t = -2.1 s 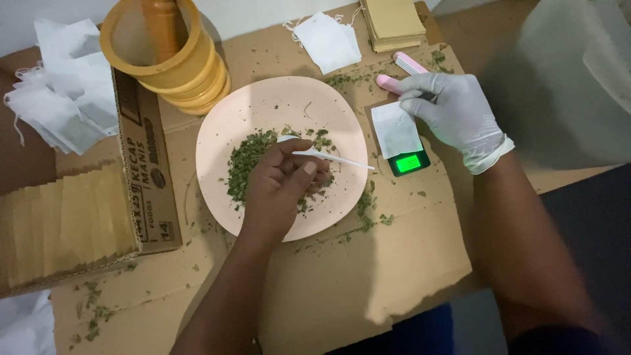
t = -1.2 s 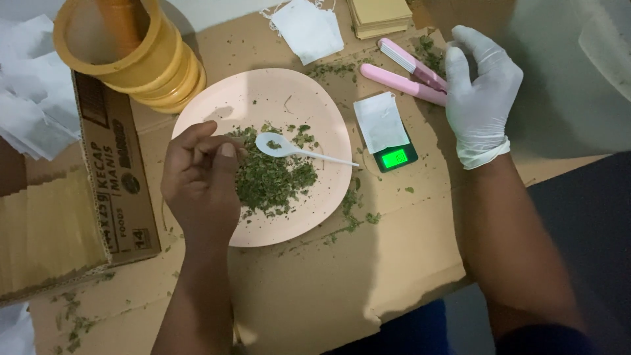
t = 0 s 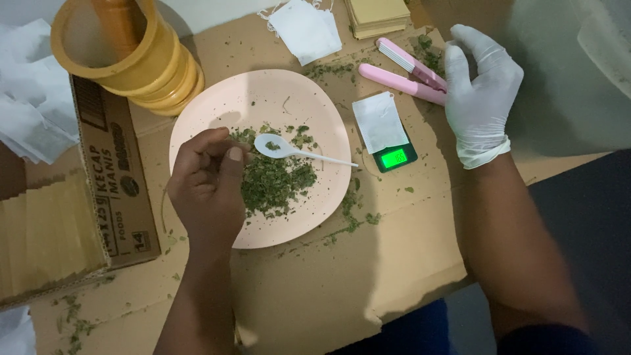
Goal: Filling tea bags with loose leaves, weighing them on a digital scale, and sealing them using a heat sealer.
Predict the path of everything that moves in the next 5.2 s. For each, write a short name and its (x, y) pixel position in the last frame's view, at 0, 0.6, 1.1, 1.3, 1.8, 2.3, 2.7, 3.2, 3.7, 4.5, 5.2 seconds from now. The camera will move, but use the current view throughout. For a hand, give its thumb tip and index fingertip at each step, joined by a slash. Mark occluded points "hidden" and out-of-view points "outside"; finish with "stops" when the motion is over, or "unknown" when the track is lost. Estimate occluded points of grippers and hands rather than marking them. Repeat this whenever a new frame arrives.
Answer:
white tea bag with leaves: (380, 122) (380, 122) (380, 122) (380, 122) (379, 124) (271, 142) (211, 153) (194, 151) (218, 160) (209, 151) (190, 152)
white plastic spoon: (298, 152) (298, 152) (298, 152) (298, 152) (298, 152) (298, 152) (298, 152) (298, 152) (293, 153) (285, 154) (287, 136)
left hand: (233, 150)/(227, 135) (235, 150)/(233, 135) (233, 150)/(232, 136) (228, 149)/(224, 136) (220, 147)/(217, 133) (251, 166)/(241, 130) (193, 141)/(193, 134) (161, 139)/(176, 135) (201, 140)/(208, 130) (194, 140)/(195, 141) (163, 139)/(178, 138)
right hand: (457, 47)/(455, 29) (457, 47)/(455, 29) (389, 75)/(384, 62) (375, 87)/(365, 92) (391, 81)/(362, 83) (268, 108)/(285, 126) (225, 124)/(216, 117) (304, 162)/(305, 142) (230, 145)/(222, 118) (278, 146)/(274, 128) (296, 146)/(295, 136)

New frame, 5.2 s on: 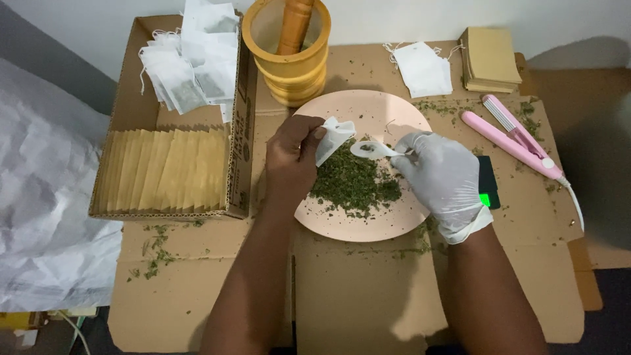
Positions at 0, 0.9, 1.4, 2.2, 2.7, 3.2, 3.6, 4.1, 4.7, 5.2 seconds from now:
white tea bag with leaves: (332, 139) (338, 147) (335, 143) (344, 150) (348, 154) (370, 143) (373, 141) (373, 142) (368, 143) (367, 144)
white plastic spoon: (388, 152) (392, 133) (396, 146) (411, 138) (400, 142) (406, 141) (414, 142) (405, 150) (400, 155) (401, 154)
left hand: (317, 123)/(326, 125) (331, 131)/(336, 130) (325, 126)/(330, 125) (336, 132)/(341, 129) (341, 142)/(346, 144) (351, 158)/(349, 114) (349, 150)/(338, 124) (349, 146)/(350, 128) (346, 144)/(346, 131) (344, 143)/(343, 131)
right hand: (399, 162)/(399, 154) (411, 144)/(409, 135) (405, 151)/(405, 149) (422, 146)/(423, 135) (437, 133)/(416, 144) (428, 131)/(425, 145) (428, 132)/(426, 138) (404, 147)/(413, 137) (398, 154)/(408, 143) (401, 156)/(405, 146)

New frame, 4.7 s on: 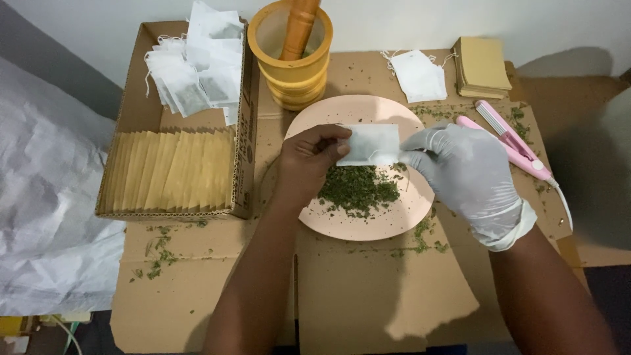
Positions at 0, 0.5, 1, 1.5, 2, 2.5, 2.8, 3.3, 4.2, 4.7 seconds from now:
white tea bag with leaves: (368, 145) (367, 146) (365, 145) (365, 143) (367, 140) (365, 140) (368, 140) (368, 141) (353, 126) (331, 113)
white plastic spoon: (398, 157) (399, 155) (398, 151) (399, 149) (401, 147) (400, 147) (400, 145) (397, 146) (417, 132) (425, 131)
left hand: (346, 146)/(346, 134) (345, 145)/(344, 134) (340, 143)/(341, 132) (341, 143)/(340, 132) (343, 141)/(342, 131) (342, 145)/(343, 128) (347, 149)/(348, 127) (351, 152)/(349, 127) (334, 142)/(328, 118) (328, 139)/(310, 98)
right hand: (396, 155)/(406, 145) (399, 158)/(403, 148) (401, 155)/(403, 147) (401, 155)/(404, 143) (405, 153)/(410, 140) (402, 153)/(407, 140) (401, 140)/(405, 138) (397, 146)/(406, 137) (426, 138)/(430, 126) (436, 139)/(441, 125)

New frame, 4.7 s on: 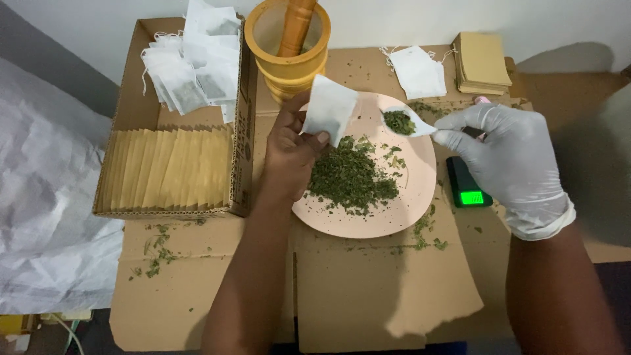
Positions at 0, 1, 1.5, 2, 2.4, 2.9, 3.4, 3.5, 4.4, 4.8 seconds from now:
white tea bag with leaves: (329, 110) (307, 107) (326, 108) (354, 125) (362, 135) (369, 148) (358, 150) (356, 149) (351, 145) (358, 160)
white plastic spoon: (424, 128) (383, 152) (379, 158) (385, 165) stops
left hand: (326, 136)/(308, 95) (316, 122)/(309, 101) (334, 131)/(328, 104) (357, 147)/(357, 112) (360, 150)/(365, 121) (365, 149)/(369, 134) (349, 133)/(357, 150) (350, 139)/(355, 145) (342, 133)/(347, 140) (359, 142)/(365, 140)
right hand: (435, 135)/(441, 122) (397, 158)/(398, 157) (386, 158)/(388, 150) (383, 135)/(383, 126) (386, 125)/(400, 103) (386, 139)/(394, 118) (398, 129)/(399, 113) (407, 125)/(405, 107) (381, 140)/(386, 128) (375, 144)/(378, 129)

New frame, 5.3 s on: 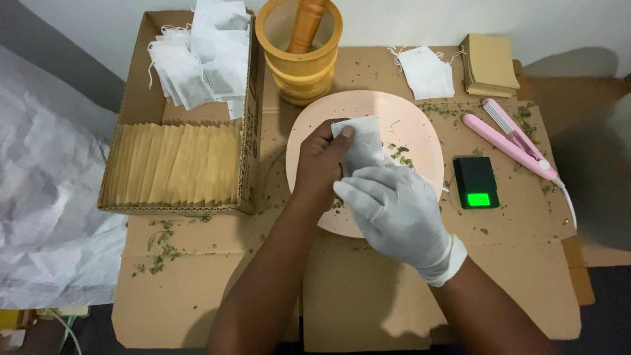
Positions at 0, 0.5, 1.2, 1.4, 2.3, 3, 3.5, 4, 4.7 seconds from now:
white tea bag with leaves: (360, 144) (368, 159) (376, 165) (376, 166) (379, 165) (405, 156) (423, 158) (414, 160) (412, 159)
left hand: (349, 128)/(357, 122) (360, 135)/(372, 135) (389, 157)/(388, 144) (389, 159)/(384, 142) (385, 164)/(381, 135) (396, 172)/(392, 148) (400, 176)/(400, 160) (403, 177)/(399, 156) (405, 179)/(401, 158)
right hand: (351, 195)/(335, 184) (395, 135)/(402, 117) (380, 144)/(392, 124) (381, 145)/(394, 124) (385, 149)/(393, 127) (423, 143)/(437, 111) (452, 140)/(454, 116) (439, 142)/(441, 120) (461, 138)/(463, 111)

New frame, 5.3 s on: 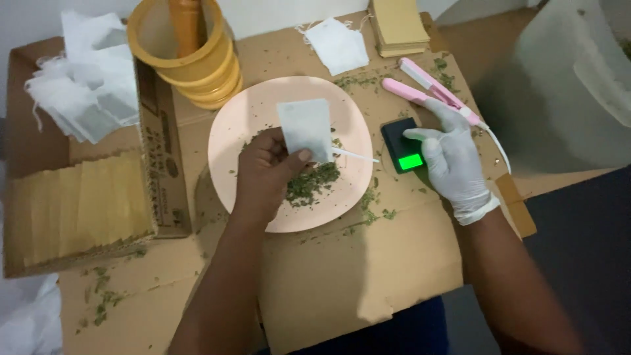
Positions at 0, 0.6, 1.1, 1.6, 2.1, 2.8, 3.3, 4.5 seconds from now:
right hand: (426, 136)/(406, 131) (428, 136)/(400, 132) (427, 134)/(400, 132) (426, 135)/(402, 133) (428, 143)/(429, 118) (427, 151)/(423, 120) (432, 147)/(430, 118) (325, 135)/(325, 123)

